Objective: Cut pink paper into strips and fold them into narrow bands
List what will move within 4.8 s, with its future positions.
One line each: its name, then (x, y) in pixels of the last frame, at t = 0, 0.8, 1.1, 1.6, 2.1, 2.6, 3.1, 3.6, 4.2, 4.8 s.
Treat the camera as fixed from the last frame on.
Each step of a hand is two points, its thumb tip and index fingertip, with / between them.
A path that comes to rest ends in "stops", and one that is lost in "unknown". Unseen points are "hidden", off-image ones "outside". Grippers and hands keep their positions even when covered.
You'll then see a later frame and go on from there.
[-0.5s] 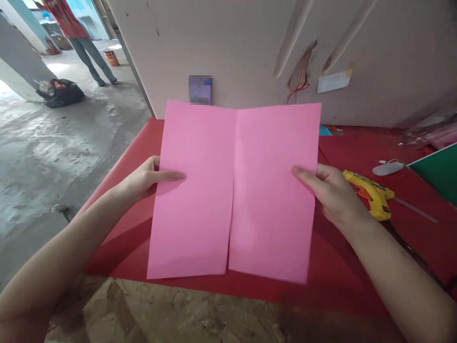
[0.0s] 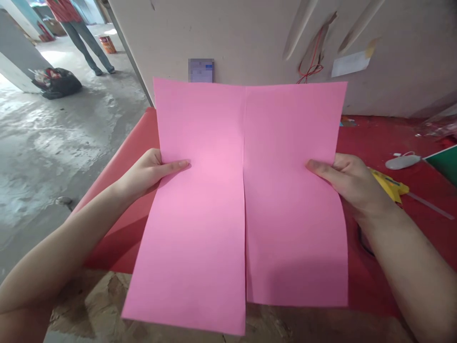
pink paper sheet: (243, 195) (253, 180) (245, 194) (221, 183) (225, 197) (210, 222) (181, 192) (167, 113) (181, 131) (174, 126)
red and yellow scissors: hidden hidden hidden (294, 185) (313, 191) (313, 191) (313, 191) (313, 191) (313, 191) (313, 173)
left hand: (192, 162)/(191, 167) (191, 164)/(189, 152) (188, 165)/(189, 168) (188, 156)/(189, 159) (188, 159)/(189, 156) (192, 180)/(194, 178) unknown
right hand: (303, 163)/(299, 169) (317, 163)/(315, 169) (307, 166)/(303, 175) (292, 178)/(296, 178) (333, 146)/(339, 121) (293, 139)/(267, 103) (322, 51)/(348, 25) (328, 130)/(333, 110) (302, 178)/(301, 157) (300, 176)/(299, 163)

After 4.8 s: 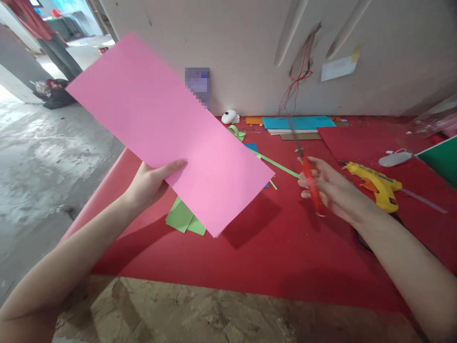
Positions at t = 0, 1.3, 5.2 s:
red and yellow scissors: (307, 173) (305, 227) (302, 246)
left hand: (186, 157)/(177, 130) (165, 140)/(159, 121) (180, 179)/(165, 131)
right hand: (295, 176)/(294, 164) (306, 255)/(304, 294) (293, 265)/(295, 274)

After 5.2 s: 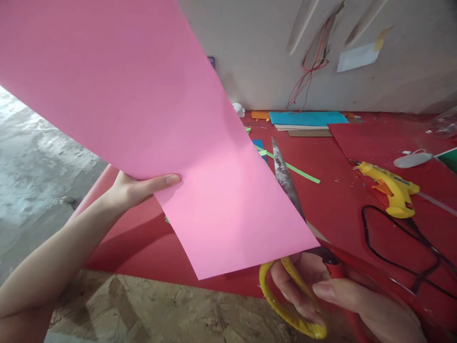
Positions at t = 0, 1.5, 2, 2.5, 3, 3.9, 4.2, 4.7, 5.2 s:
pink paper sheet: (175, 133) (229, 140) (175, 102) (183, 104) (160, 96) (209, 152) (246, 126) (245, 135) (249, 124)
red and yellow scissors: (314, 255) hidden (300, 224) (299, 235) (285, 197) (301, 229) stops
left hand: (180, 176)/(164, 122) (177, 151)/(196, 155) (171, 143)/(173, 144) (179, 149)/(179, 146) (139, 115)/(146, 113) (181, 163)/(185, 163) (172, 144)/(173, 148) (195, 164)/(197, 156) (191, 168)/(191, 155)

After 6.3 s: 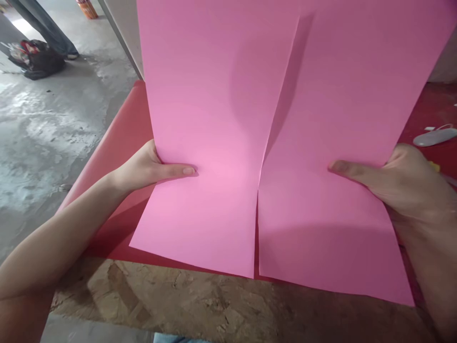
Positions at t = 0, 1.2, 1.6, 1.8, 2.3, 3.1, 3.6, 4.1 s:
pink paper sheet: (268, 148) (362, 177) (252, 215) (254, 213) (262, 197) (265, 197) (270, 194) (263, 194)
left hand: (197, 171)/(203, 150) (247, 175)/(231, 196) (244, 179)/(256, 189) (250, 187)/(234, 198) (240, 184)/(205, 184) (241, 189)/(204, 193) (241, 185)/(200, 191) (238, 182)/(194, 184)

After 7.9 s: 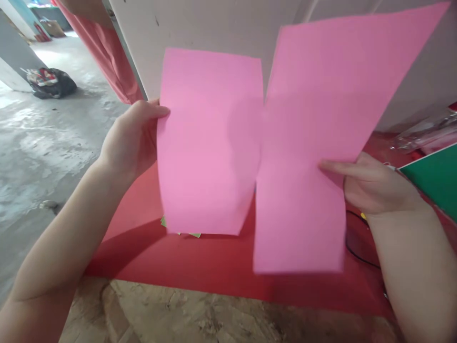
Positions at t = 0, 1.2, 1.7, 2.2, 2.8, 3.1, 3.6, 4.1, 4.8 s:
pink paper sheet: (268, 148) (249, 229) (240, 249) (223, 258) (232, 248) (226, 259) (261, 194) (253, 196) (263, 206)
left hand: (176, 118)/(178, 113) (240, 185)/(240, 204) (242, 216)/(227, 228) (243, 213)/(228, 229) (241, 213)/(227, 229) (241, 213)/(226, 229) (233, 169)/(231, 178) (223, 154)/(224, 165) (243, 173)/(252, 184)

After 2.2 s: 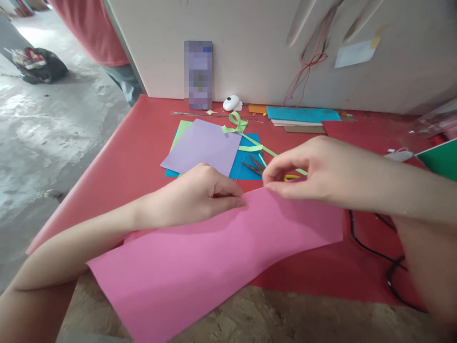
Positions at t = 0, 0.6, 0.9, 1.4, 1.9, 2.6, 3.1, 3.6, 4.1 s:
pink paper sheet: (225, 250) (234, 240) (228, 251) (267, 183) (258, 184) (269, 195) (271, 176) (278, 169) (292, 148)
left hand: (247, 202)/(231, 220) (245, 203)/(229, 220) (245, 203)/(229, 219) (236, 154)/(234, 164) (225, 137)/(226, 151) (248, 159)/(257, 172) unknown
right hand: (270, 187)/(275, 196) (258, 191)/(256, 199) (269, 188)/(269, 196) (355, 114)/(337, 127) (305, 184)/(283, 157) (298, 161)/(273, 155) (356, 145)/(363, 150) (345, 128)/(347, 135) (408, 101)/(413, 139)

